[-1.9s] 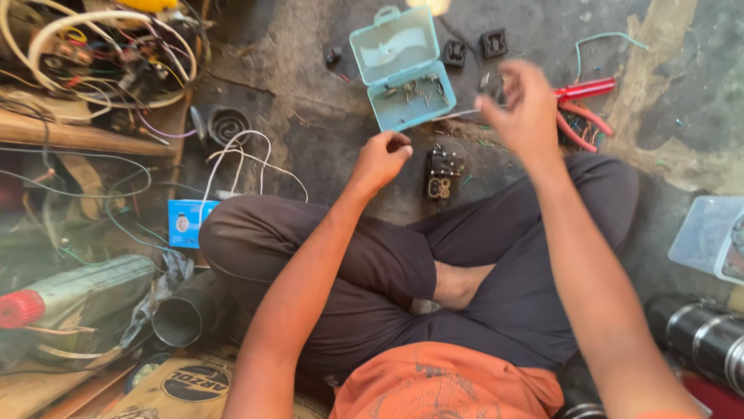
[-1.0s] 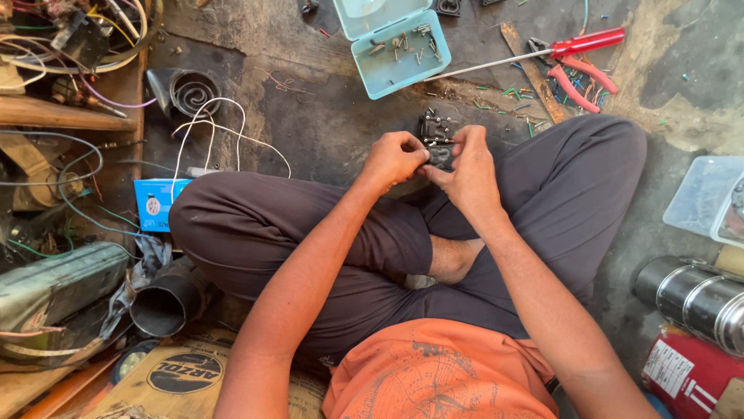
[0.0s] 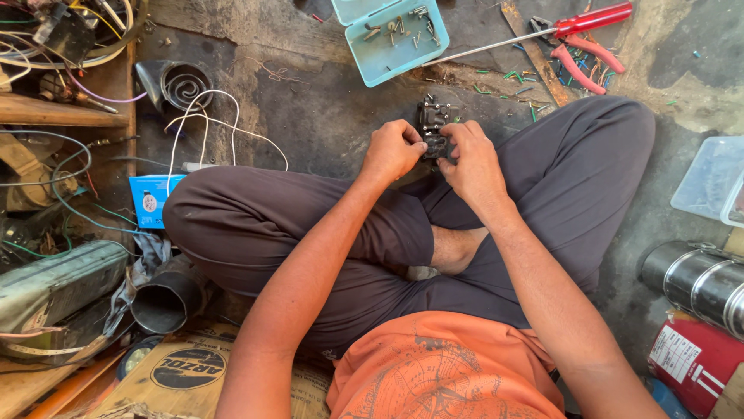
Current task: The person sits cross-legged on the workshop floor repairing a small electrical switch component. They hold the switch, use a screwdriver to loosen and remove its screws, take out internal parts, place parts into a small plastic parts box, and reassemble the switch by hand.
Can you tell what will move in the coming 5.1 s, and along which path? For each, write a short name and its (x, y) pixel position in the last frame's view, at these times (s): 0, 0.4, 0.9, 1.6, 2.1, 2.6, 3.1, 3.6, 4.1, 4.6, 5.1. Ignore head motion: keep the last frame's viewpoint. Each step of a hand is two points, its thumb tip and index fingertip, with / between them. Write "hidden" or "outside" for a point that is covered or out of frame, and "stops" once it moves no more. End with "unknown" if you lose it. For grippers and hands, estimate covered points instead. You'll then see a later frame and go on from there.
black switch body with metal terminals: (435, 123) (435, 114) (435, 110) (437, 103) (433, 99) (434, 99) (432, 97) (434, 98) (433, 98) (438, 113) (439, 111)
left hand: (424, 145)/(415, 144) (425, 147)/(413, 132) (425, 139)/(416, 129) (430, 136)/(421, 131) (422, 131)/(419, 127) (424, 132)/(417, 129) (421, 131)/(417, 125) (421, 134)/(418, 126) stops
right hand: (441, 164)/(443, 133) (440, 154)/(443, 125) (439, 149)/(440, 125) (434, 120)/(434, 110) (426, 119)/(436, 118) (428, 120)/(435, 111) (428, 119)/(435, 116) (428, 123)/(435, 118) (423, 116)/(440, 120) (455, 76)/(462, 73) (451, 62)/(454, 59)

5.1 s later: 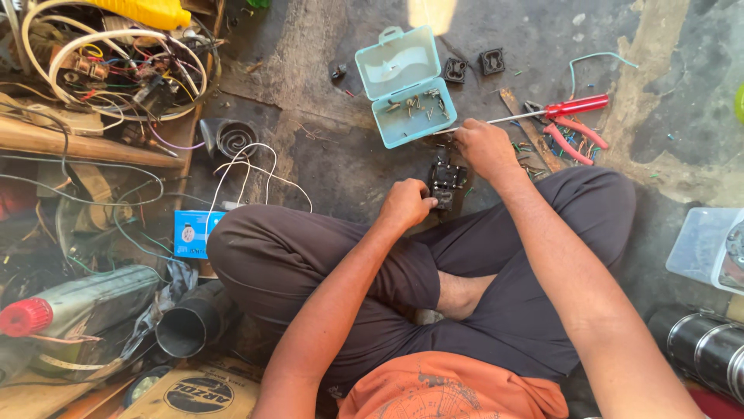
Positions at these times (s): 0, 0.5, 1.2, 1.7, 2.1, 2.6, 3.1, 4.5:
right hand: (458, 143)/(461, 141) (450, 145)/(439, 139) (449, 149)/(445, 140) (471, 127)/(467, 125) (462, 156)/(455, 145) (463, 157)/(452, 145) (463, 155)/(452, 142) (469, 149)/(476, 141)

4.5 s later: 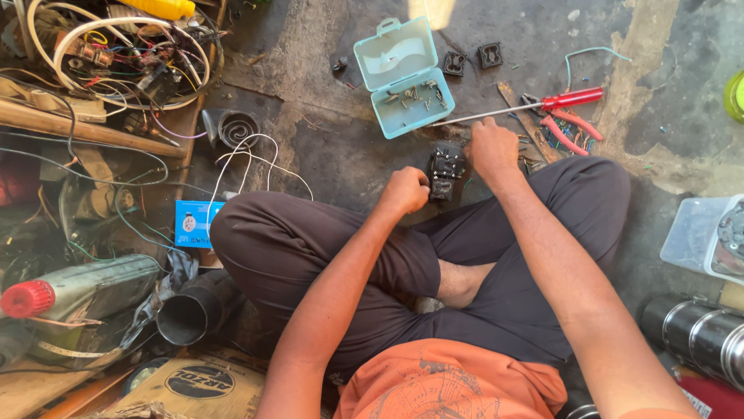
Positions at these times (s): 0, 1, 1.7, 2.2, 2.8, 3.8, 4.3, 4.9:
black switch body with metal terminals: (445, 170) (446, 168) (447, 171) (446, 169) (442, 157) (439, 139) (445, 142) (445, 143)
left hand: (426, 188)/(427, 183) (434, 197)/(426, 186) (443, 200)/(449, 165) (441, 196)/(449, 168) (443, 173)/(450, 155) (453, 143)/(452, 134) (458, 157)/(458, 141) (454, 158)/(453, 149)
right hand: (470, 143)/(477, 135) (474, 151)/(482, 142) (465, 194)/(460, 185) (464, 195)/(455, 190) (451, 177)/(452, 173) (447, 151)/(441, 139) (454, 151)/(444, 135) (469, 134)/(462, 129)

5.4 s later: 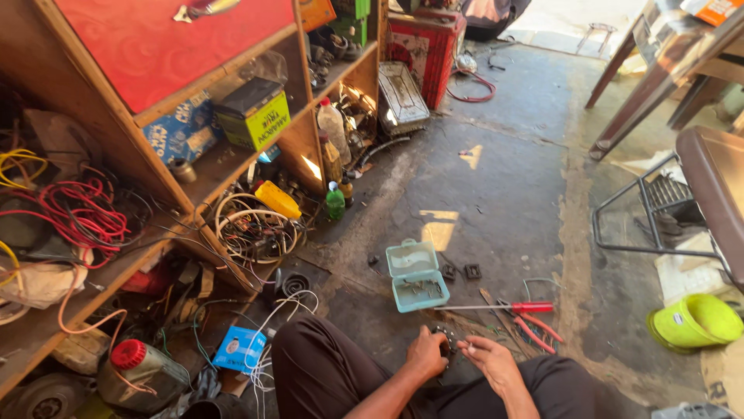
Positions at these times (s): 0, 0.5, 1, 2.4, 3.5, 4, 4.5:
black switch body with metal terminals: (445, 341) (447, 354) (450, 357) (449, 356) (451, 362) stops
left hand: (447, 361)/(448, 347) (439, 354)/(440, 344) (436, 364)/(436, 351) (436, 365)/(437, 353) (441, 374)/(436, 363) stops
right hand: (464, 341)/(460, 329) (466, 347)/(462, 346) (457, 358)/(453, 354) (453, 355)/(465, 363) (434, 288)/(433, 289) (433, 290)/(433, 291) (460, 353)/(461, 345)

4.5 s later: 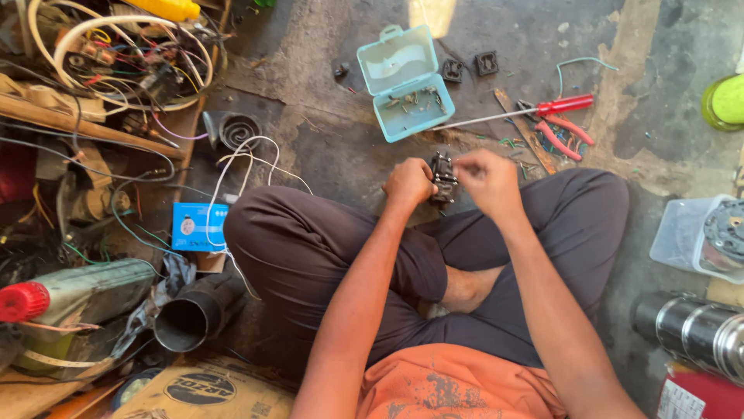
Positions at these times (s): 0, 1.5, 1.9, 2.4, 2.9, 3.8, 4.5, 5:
long red-handled screwdriver: (514, 114) (514, 114) (514, 114) (514, 114) (518, 119) (550, 197) stops
left hand: (435, 191)/(429, 177) (431, 183)/(430, 177) (420, 181)/(429, 176) (437, 173)/(433, 166) (448, 205)/(456, 177) (453, 190)/(458, 179) stops
right hand: (456, 169)/(457, 160) (439, 202)/(439, 196) (432, 196)/(443, 200) (541, 130)/(539, 135) (558, 86)/(585, 89) (589, 197)/(645, 187) (575, 197)/(630, 185) (576, 195)/(637, 182)

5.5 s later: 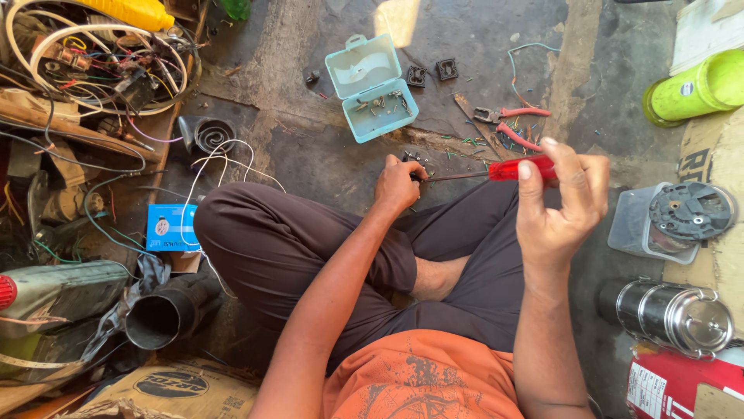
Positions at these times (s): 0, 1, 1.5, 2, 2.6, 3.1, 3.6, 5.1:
long red-handled screwdriver: (486, 173) (487, 178) (486, 177) (484, 181) (474, 183) (474, 179) (480, 182) (483, 188)
left hand: (418, 185)/(424, 178) (418, 184)/(402, 164) stops
right hand: (523, 162)/(551, 138) (529, 154)/(549, 134) (517, 151)/(539, 154) (524, 197)/(543, 174) (530, 192)/(507, 180) (534, 190)/(503, 171) (501, 190)/(524, 184) (517, 198)/(520, 178)

